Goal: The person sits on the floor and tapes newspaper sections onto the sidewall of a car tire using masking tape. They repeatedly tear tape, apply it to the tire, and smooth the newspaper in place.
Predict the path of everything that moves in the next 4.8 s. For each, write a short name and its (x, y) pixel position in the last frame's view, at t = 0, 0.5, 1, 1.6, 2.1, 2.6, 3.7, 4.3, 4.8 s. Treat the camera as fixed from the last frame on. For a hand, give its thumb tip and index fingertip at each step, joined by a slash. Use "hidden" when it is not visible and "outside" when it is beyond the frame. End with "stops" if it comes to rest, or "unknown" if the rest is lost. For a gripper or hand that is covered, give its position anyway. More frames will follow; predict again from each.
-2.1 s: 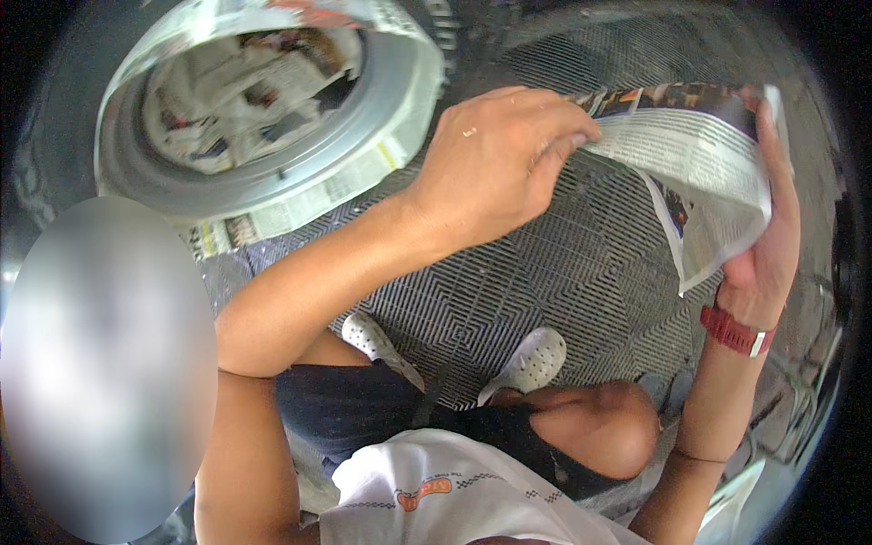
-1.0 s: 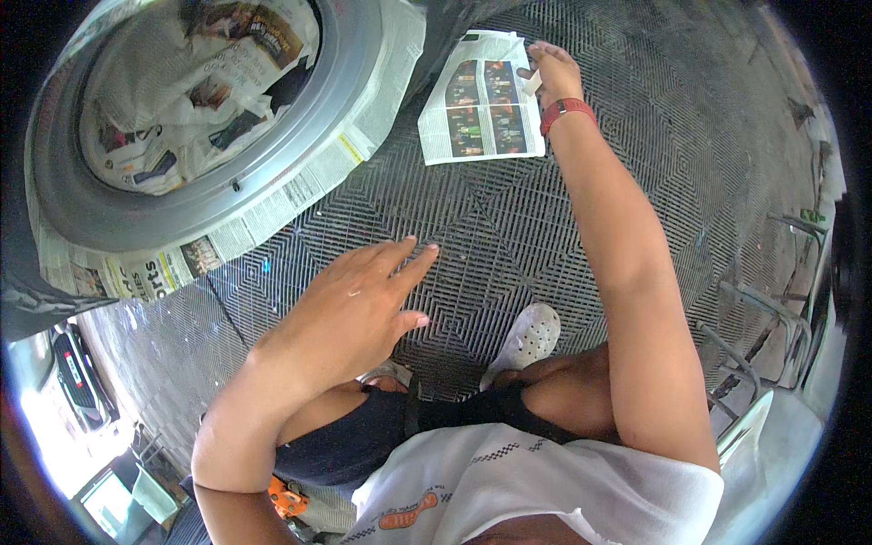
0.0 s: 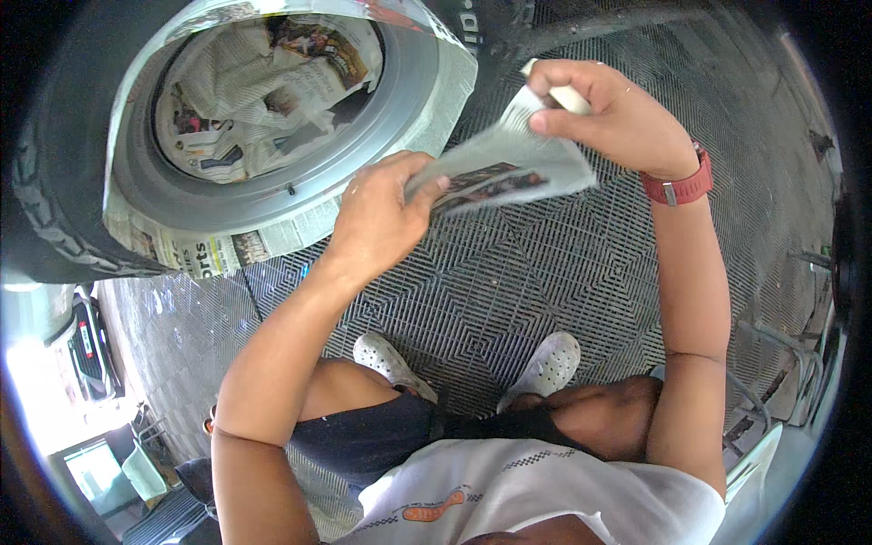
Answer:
masking tape roll: (561, 90) (497, 115) (472, 137) (506, 109) hidden hidden (520, 200) (539, 185) (526, 203)
newspaper sheet with photos: (504, 166) (446, 245) (448, 244) (409, 242) (393, 281) (518, 272) (487, 263) (476, 262) (483, 286)
left hand: (441, 191)/(431, 158) (433, 207)/(420, 194) (428, 204)/(422, 202) (356, 167)/(351, 170) (339, 183)/(334, 167) (454, 226)/(434, 185) (479, 211)/(452, 190) (456, 246)/(466, 221) (486, 227)/(474, 222)
right hand: (533, 123)/(541, 111) (472, 184)/(463, 170) (455, 202)/(451, 195) (491, 169)/(490, 153) unknown

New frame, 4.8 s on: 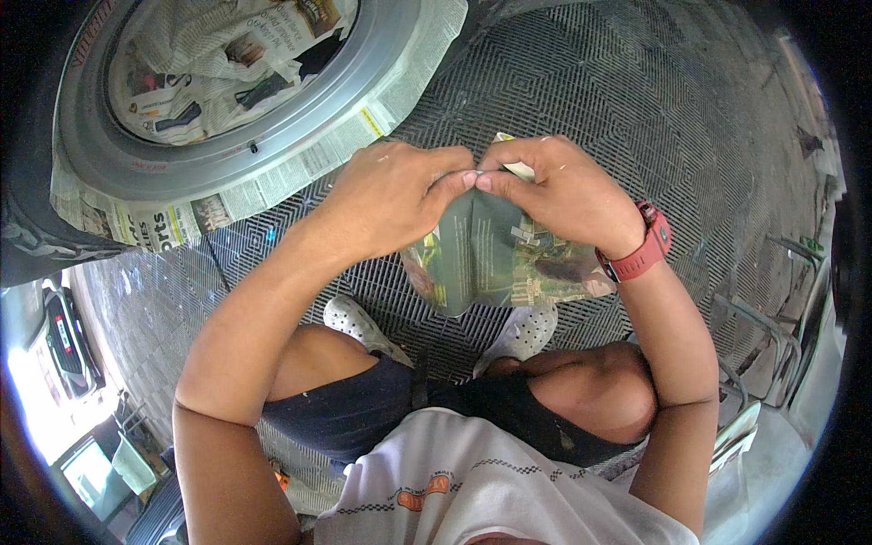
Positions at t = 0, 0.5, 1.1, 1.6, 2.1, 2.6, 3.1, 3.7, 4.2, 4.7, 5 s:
masking tape roll: (512, 157) (590, 148) (709, 202) (699, 162) (678, 106) (467, 130) (389, 135) (380, 150) (426, 134) (417, 136) (416, 137)
newspaper sheet with photos: (463, 245) (410, 228) (479, 188) (490, 192) (474, 221) (360, 183) (332, 159) (334, 166) (356, 152) (362, 174) (354, 193)
torn newspaper piece with green photo: hidden (547, 225) (645, 221) (734, 476) hidden hidden hidden hidden hidden hidden hidden
left hand: (468, 180)/(454, 175) (445, 125)/(428, 139) (416, 117)/(397, 133) (435, 143)/(420, 154) (469, 207)/(437, 185) (299, 164)/(289, 146) (353, 123)/(350, 106) (352, 134)/(346, 124) (335, 123)/(333, 104) (363, 158)/(359, 137) (377, 158)/(365, 149)
right hand: (480, 182)/(489, 173) (564, 180)/(566, 173) (694, 187)/(690, 194) (734, 474)/(731, 479) (635, 200)/(647, 130) (440, 151)/(446, 142) (389, 168)/(394, 97) (382, 190)/(381, 133) (408, 128)/(414, 133) (379, 138)/(412, 152) (380, 143)/(407, 151)

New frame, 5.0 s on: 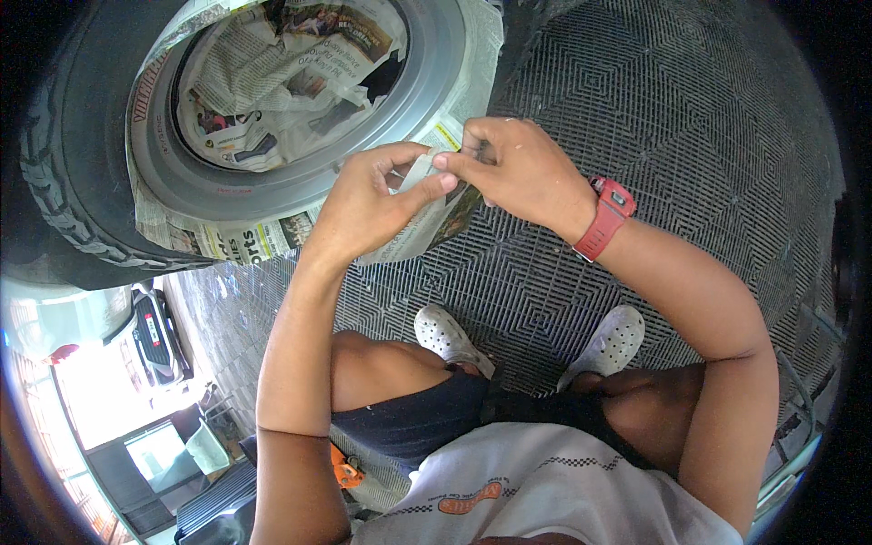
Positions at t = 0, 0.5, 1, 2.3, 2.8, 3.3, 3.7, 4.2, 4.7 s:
masking tape roll: (480, 153) (508, 160) hidden hidden hidden (493, 176) (500, 188) (507, 202) (529, 122)
newspaper sheet with photos: (425, 211) (394, 165) (400, 172) (443, 245) (453, 236) (420, 228) (427, 243) (430, 238) (461, 248)
left hand: (443, 176)/(434, 167) (364, 130)/(363, 129) (356, 127)/(353, 133) (443, 206)/(437, 188) (450, 218)/(441, 196) (409, 200)/(411, 184) (416, 212)/(415, 200) (417, 202)/(414, 190) (445, 222)/(464, 207)
right hand: (444, 162)/(474, 166) (505, 165)/(495, 125) (494, 154)/(483, 161) (468, 202)/(479, 195) (467, 200)/(471, 194) (485, 184)/(468, 155) (482, 193)/(481, 195) (487, 180)/(487, 199) (491, 183)/(491, 150)

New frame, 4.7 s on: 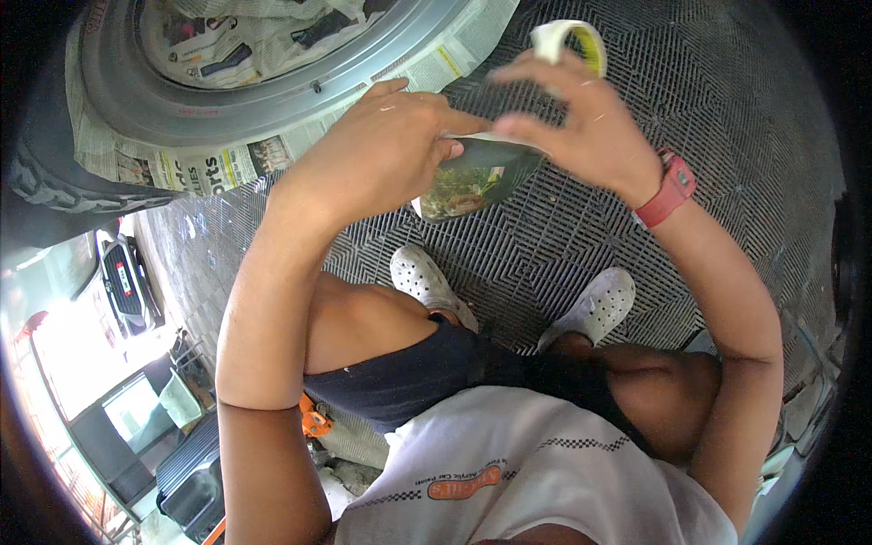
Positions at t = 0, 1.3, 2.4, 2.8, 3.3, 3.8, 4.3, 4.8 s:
masking tape roll: (570, 50) (427, 46) (427, 45) (429, 44) (428, 45) (430, 46) (404, 54) (405, 52)
newspaper sheet with photos: (470, 177) (332, 23) (366, 12) (365, 16) (373, 18) (365, 26) (347, 24) (353, 22)
left hand: (455, 144)/(478, 131) outside outside outside outside outside outside outside
right hand: (516, 107)/(518, 73) (382, 10)/(391, 13) (388, 8)/(400, 1) (389, 5)/outside (384, 9)/outside (379, 24)/(395, 6) (356, 32)/(382, 12) (351, 34)/(367, 9)

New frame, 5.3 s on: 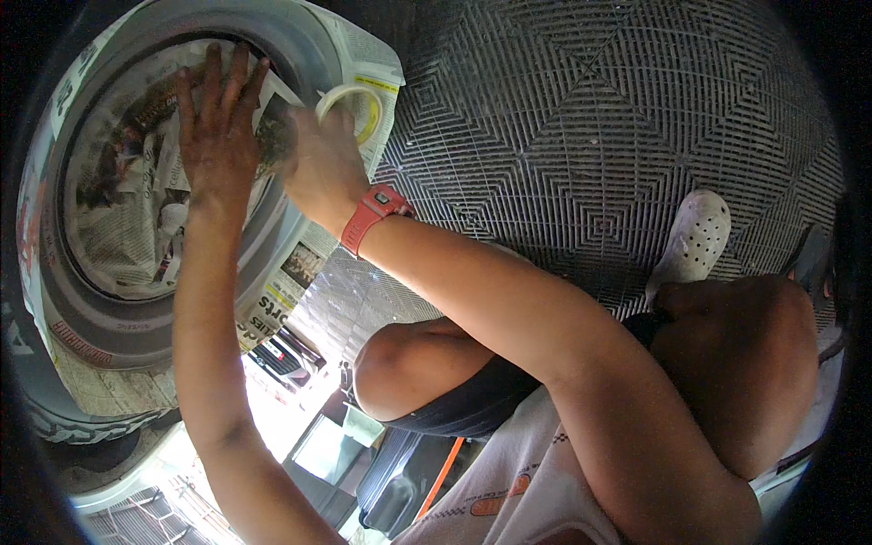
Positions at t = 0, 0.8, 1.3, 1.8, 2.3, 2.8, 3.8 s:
masking tape roll: (349, 114) (334, 120) (333, 111) (337, 134) (326, 132) (321, 133) (331, 141)
newspaper sheet with photos: (264, 136) (262, 140) (262, 123) (260, 145) (229, 135) (220, 140) (219, 139)
left hand: (237, 119)/(260, 58) (239, 120)/(259, 58) (245, 117)/(260, 60) (249, 130)/(255, 72) (256, 119)/(257, 69) (267, 120)/(266, 79) (271, 132)/(279, 88)
right hand: (292, 156)/(299, 110) (297, 141)/(294, 114) (287, 146)/(286, 111) (292, 156)/(299, 114) (273, 159)/(273, 140) (271, 155)/(268, 153) (295, 150)/(292, 132)

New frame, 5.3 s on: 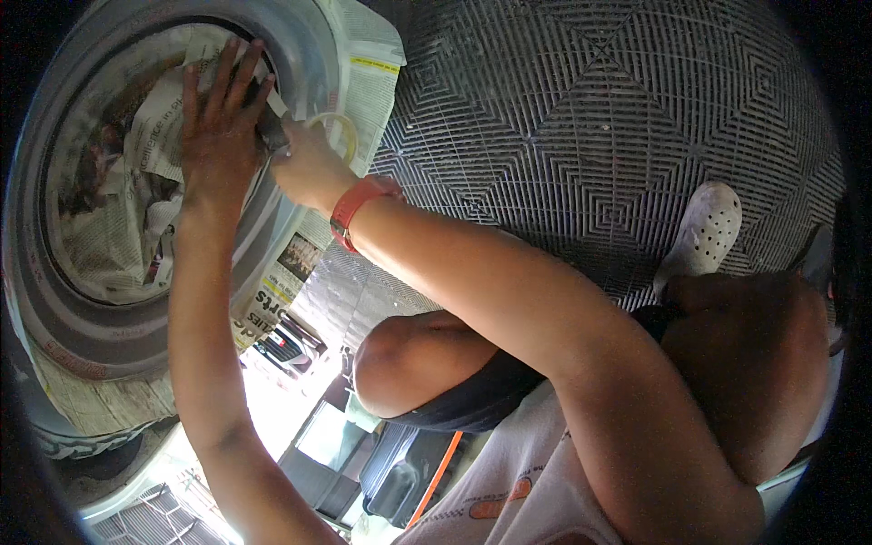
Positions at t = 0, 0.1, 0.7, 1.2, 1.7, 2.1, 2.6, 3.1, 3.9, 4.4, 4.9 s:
masking tape roll: (330, 140) (327, 144) (314, 137) (315, 134) (331, 144) (318, 86) (171, 248) (207, 130) (167, 47) (163, 60) (163, 66)
newspaper sheet with photos: (202, 127) (200, 131) (192, 129) (192, 127) (186, 126) (227, 109) (248, 104) (269, 101) (267, 74) (258, 76) (254, 78)
left hand: (258, 130)/(270, 83) (255, 129)/(268, 84) (267, 133)/(271, 91) (268, 129)/(272, 89) (260, 112)/(273, 79) (191, 156)/(210, 134) (279, 120)/(257, 81) (306, 69)/(279, 66) (293, 108)/(293, 81) (285, 102)/(285, 86) (273, 104)/(279, 86)
right hand: (269, 158)/(288, 123) (270, 161)/(283, 122) (264, 165)/(252, 153) (268, 160)/(259, 148) (286, 176)/(273, 150) (302, 100)/(300, 80) (243, 233)/(211, 239) (280, 132)/(267, 136) (256, 49)/(238, 52) (246, 59)/(230, 63) (248, 65)/(232, 68)

